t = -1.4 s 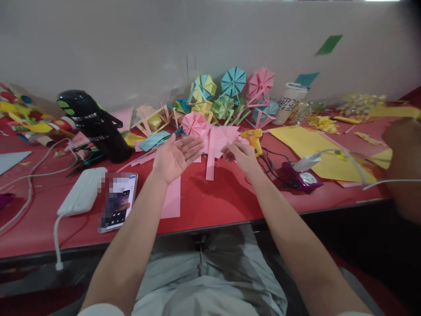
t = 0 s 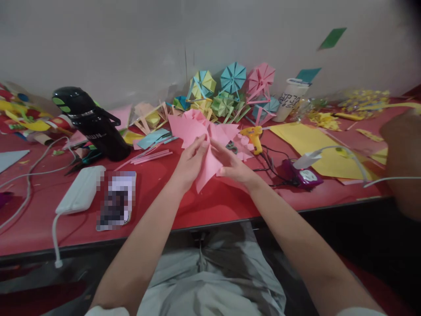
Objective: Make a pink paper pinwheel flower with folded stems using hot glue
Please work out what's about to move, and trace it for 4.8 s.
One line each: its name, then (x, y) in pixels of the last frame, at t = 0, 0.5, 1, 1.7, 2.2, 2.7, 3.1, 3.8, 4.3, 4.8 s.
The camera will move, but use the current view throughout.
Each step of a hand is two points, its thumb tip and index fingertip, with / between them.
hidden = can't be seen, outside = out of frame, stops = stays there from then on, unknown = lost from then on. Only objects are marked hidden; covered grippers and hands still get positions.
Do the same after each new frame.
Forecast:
long pink paper sheet: (199, 149) (211, 153) (201, 159) (206, 163) (205, 168) (203, 188) (205, 192) (202, 199) stops
left hand: (209, 143)/(211, 136) (195, 138)/(182, 130) (180, 154)/(185, 153) (166, 159)/(165, 155) (160, 162)/(162, 159) (178, 180)/(183, 170) (187, 182)/(197, 180) (186, 193)/(198, 183) (201, 203)/(204, 184) (202, 204)/(204, 185)
right hand: (217, 175)/(202, 139) (219, 155)/(218, 149) (221, 155)/(224, 148) (242, 155)/(240, 151) (244, 153)/(241, 153) (234, 174)/(234, 171) (229, 179)/(220, 173) (217, 186)/(206, 184) (212, 194)/(202, 186) (216, 197)/(206, 185)

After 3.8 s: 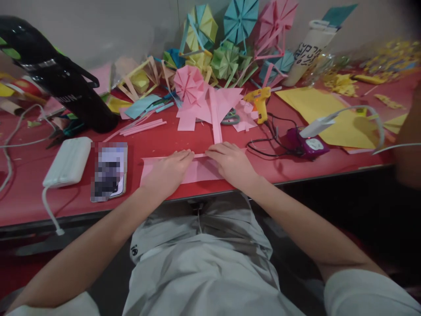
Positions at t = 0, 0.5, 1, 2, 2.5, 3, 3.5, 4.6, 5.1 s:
long pink paper sheet: (198, 169) (199, 170) (201, 169) (199, 168) (201, 168) (202, 168) (202, 166) (194, 187) (202, 185)
left hand: (181, 165)/(194, 155) (198, 174)/(200, 155) (198, 175)/(201, 156) (198, 177)/(197, 157) (197, 178)/(197, 157) (195, 176)/(196, 158) (191, 171)/(195, 159) (212, 131)/(209, 133) (207, 123)/(202, 125)
right hand: (214, 157)/(203, 156) (209, 165)/(198, 157) (213, 168)/(202, 157) (218, 169)/(206, 158) (217, 172)/(212, 155) (221, 170)/(212, 156) (228, 144)/(231, 145) (219, 130)/(210, 129) (203, 126)/(205, 128)

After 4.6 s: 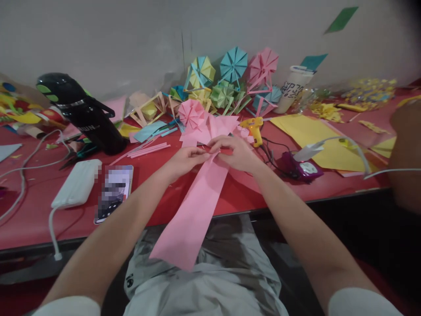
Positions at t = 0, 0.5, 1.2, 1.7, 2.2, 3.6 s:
long pink paper sheet: (195, 209) (203, 207) (200, 209) (200, 213) (196, 212) (208, 173)
left hand: (213, 156)/(211, 157) (208, 149)/(204, 150) (205, 149)/(202, 151) (205, 153)/(202, 156) (199, 150)/(197, 157) (211, 158)/(201, 166)
right hand: (219, 155)/(211, 154) (204, 152)/(206, 153) (202, 153)/(204, 153) (202, 153)/(205, 155) (201, 153)/(205, 157) (236, 124)/(236, 131)

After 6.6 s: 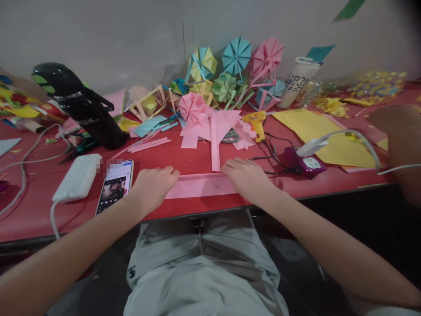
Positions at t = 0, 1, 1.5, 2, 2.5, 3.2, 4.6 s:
left hand: (162, 180)/(171, 181) (198, 198)/(194, 179) (194, 198)/(194, 179) (177, 196)/(173, 175) (179, 199)/(177, 179) (178, 178)/(182, 175) (200, 206)/(198, 184)
right hand: (234, 173)/(225, 174) (210, 194)/(208, 180) (220, 193)/(211, 178) (240, 190)/(230, 177) (238, 186)/(229, 174) (231, 172)/(228, 170) (208, 197)/(199, 180)

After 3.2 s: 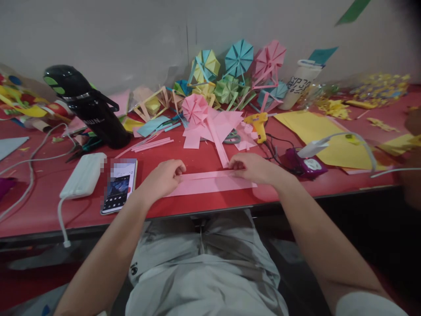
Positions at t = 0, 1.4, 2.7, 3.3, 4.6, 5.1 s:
left hand: (181, 177)/(184, 175) (201, 205)/(200, 184) (191, 199)/(192, 181) (183, 194)/(195, 187) (200, 211)/(202, 188) (196, 214)/(197, 188)
right hand: (232, 172)/(229, 171) (210, 197)/(201, 179) (230, 191)/(227, 173) (251, 175)/(245, 175) (227, 196)/(220, 182) (218, 203)/(210, 184)

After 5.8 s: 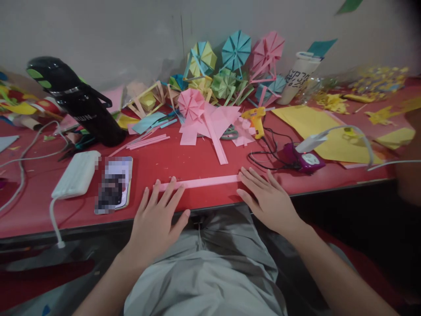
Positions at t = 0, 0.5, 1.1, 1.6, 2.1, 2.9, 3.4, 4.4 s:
long pink paper sheet: (207, 182) (205, 184) (194, 173) (195, 169) (193, 168) (194, 168) (194, 168) (191, 161)
yellow hot glue gun: (256, 118) (256, 118) (256, 118) (256, 118) (255, 116) (210, 122) (210, 122) (206, 129)
left hand: (185, 211)/(184, 186) (171, 197)/(176, 191) (193, 188)/(197, 161) (192, 156)/(191, 155) (189, 156)/(188, 151) (189, 157)/(184, 148) (189, 156)/(183, 148) (184, 150)/(178, 144)
right hand: (240, 191)/(235, 174) (241, 178)/(237, 177) (194, 131)/(198, 123) (204, 133)/(203, 132) (250, 129)/(256, 128) (211, 134)/(215, 132) (213, 135)/(214, 131) (207, 140)/(210, 139)

